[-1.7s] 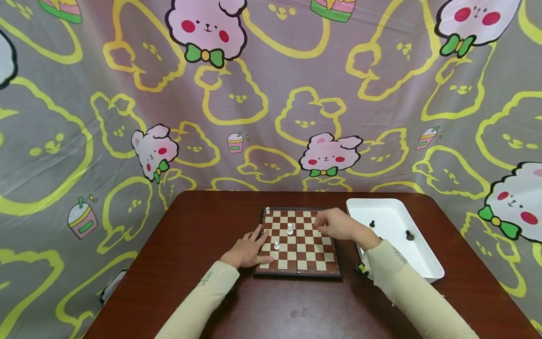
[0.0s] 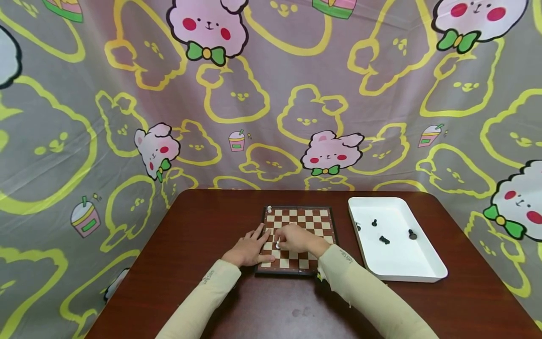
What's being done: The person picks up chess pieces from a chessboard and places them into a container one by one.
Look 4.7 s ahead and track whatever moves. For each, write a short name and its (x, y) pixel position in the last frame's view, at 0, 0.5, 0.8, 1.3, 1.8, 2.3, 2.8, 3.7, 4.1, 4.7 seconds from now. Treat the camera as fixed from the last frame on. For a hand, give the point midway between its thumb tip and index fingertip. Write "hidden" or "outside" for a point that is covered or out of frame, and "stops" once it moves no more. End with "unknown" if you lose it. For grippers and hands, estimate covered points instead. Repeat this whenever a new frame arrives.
white chess piece: (278, 244) (282, 244) (291, 240) (316, 225) (342, 220) (363, 220) (376, 224) hidden hidden (405, 235)
right hand: (276, 246) (281, 246) (289, 241) (314, 228) (341, 220) (364, 221) (377, 224) (370, 221) (345, 218) (316, 219)

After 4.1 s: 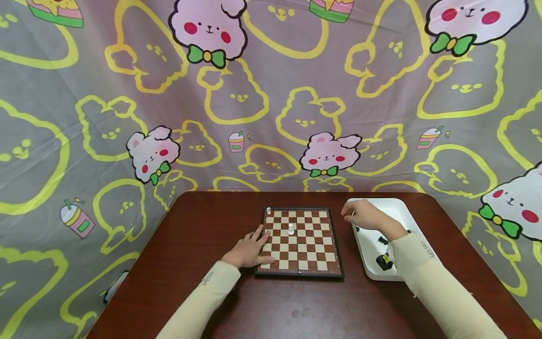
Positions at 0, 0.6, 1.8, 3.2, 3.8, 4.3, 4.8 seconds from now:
tall white chess piece: (291, 230) (291, 230) (291, 228) (319, 216) (348, 212) (366, 212) (375, 218)
right hand: (344, 218) (315, 219) (288, 227) (318, 217) (349, 212) (365, 215) (376, 219)

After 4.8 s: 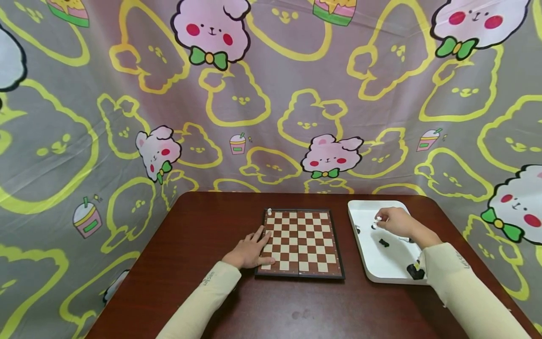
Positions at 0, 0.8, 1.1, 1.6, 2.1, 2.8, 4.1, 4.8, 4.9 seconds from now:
tall white chess piece: (376, 222) (356, 210) (356, 210) (356, 210) (356, 210) (356, 210) (356, 210) (356, 210) hidden
small white chess pawn: (269, 212) (269, 212) (269, 212) (269, 212) (269, 212) (269, 212) (277, 213) (305, 208) (311, 207)
right hand: (376, 223) (373, 220) (357, 215) (323, 212) (294, 213) (276, 207) (275, 215) (304, 209) (309, 209)

